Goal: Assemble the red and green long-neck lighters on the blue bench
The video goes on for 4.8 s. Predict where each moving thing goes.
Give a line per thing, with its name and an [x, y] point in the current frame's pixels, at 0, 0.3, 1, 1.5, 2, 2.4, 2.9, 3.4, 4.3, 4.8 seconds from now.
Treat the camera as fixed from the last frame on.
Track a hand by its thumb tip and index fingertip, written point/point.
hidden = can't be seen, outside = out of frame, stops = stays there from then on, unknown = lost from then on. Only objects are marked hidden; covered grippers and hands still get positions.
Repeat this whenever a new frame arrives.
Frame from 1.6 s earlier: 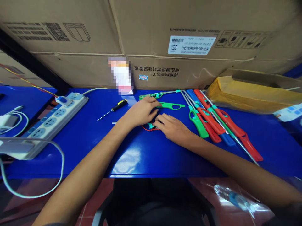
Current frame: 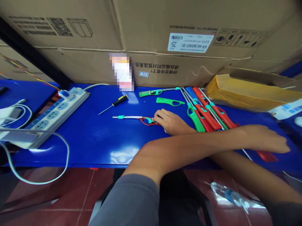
red long-neck lighter body: [148, 120] [128, 117] [149, 122] [151, 122] [148, 122] [149, 122] [151, 121] stops
red lighter casing half: hidden [275, 69] [145, 114] [146, 120] [152, 121] [154, 120] [158, 120] stops
right hand: [161, 120]/[154, 122] [160, 121]/[153, 122] [163, 119]/[155, 123] [163, 119]/[154, 120] [165, 121]/[154, 119] [163, 119]/[156, 116] [166, 128]/[163, 121] [165, 128]/[161, 119] [164, 125]/[161, 122] [166, 125]/[161, 121]

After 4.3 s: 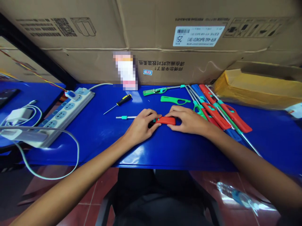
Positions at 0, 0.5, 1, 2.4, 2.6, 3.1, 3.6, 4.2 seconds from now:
right hand: [169, 125]/[165, 122] [171, 125]/[166, 120] [169, 127]/[163, 119] [169, 123]/[166, 118] [169, 122]/[166, 117] [169, 122]/[165, 117] [168, 123]/[164, 118] [164, 118]/[167, 119]

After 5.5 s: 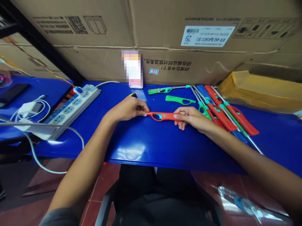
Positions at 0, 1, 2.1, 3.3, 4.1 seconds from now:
left hand: [147, 115]/[149, 114] [148, 116]/[152, 112] [156, 115]/[156, 116] stops
right hand: [170, 118]/[173, 119] [170, 117]/[173, 118] [170, 117]/[173, 116] [169, 117]/[172, 116] [158, 114]/[163, 120]

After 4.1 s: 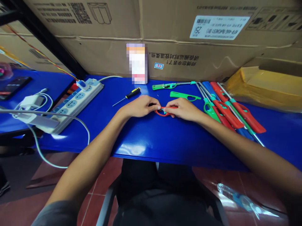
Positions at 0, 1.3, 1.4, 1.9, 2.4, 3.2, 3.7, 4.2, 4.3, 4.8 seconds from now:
left hand: [160, 108]/[159, 112] [160, 110]/[163, 105] [160, 110]/[163, 105] [160, 109]/[162, 105] [160, 109]/[162, 105] [161, 110]/[165, 105] [162, 109]/[162, 104] [160, 109]/[161, 106] [160, 109]/[160, 106] [159, 108]/[158, 108]
right hand: [162, 110]/[167, 116] [162, 106]/[168, 112] [162, 105]/[167, 112] [173, 111]/[170, 107] [174, 108]/[169, 106] [168, 110]/[170, 112] [169, 109]/[170, 107] stops

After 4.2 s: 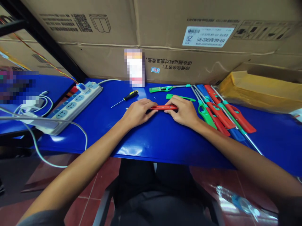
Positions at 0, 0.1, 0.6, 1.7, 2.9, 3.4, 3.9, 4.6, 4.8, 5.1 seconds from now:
left hand: [157, 111]/[158, 108] [157, 111]/[157, 108] [156, 110]/[155, 110] [155, 109]/[154, 110] [155, 108]/[156, 105] [155, 111]/[158, 112] [157, 114]/[157, 112] [159, 119]/[160, 111] stops
right hand: [165, 110]/[166, 109] [165, 110]/[166, 109] [165, 111]/[166, 110] [169, 108]/[167, 109] [167, 109]/[165, 105] [165, 113]/[163, 111] [165, 116]/[166, 112] [165, 118]/[167, 112] stops

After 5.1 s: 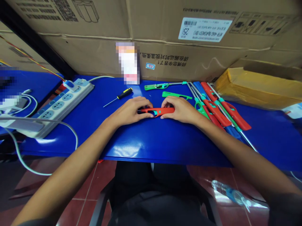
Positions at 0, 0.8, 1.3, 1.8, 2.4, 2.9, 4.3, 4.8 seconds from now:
red lighter casing half: [161, 111] [161, 114] [162, 112] [163, 103] [168, 99] [167, 103] stops
left hand: [155, 117]/[153, 110] [153, 110]/[153, 111] [153, 109]/[151, 110] [144, 104]/[148, 105] [161, 109]/[161, 111] [160, 110]/[162, 113] [156, 104]/[156, 105] [139, 111]/[145, 107]
right hand: [161, 118]/[163, 110] [166, 107]/[163, 112] [161, 119]/[161, 112] [163, 107]/[163, 104] [167, 109]/[168, 108] [164, 111]/[167, 112] [164, 111]/[167, 113] [163, 109]/[167, 111]

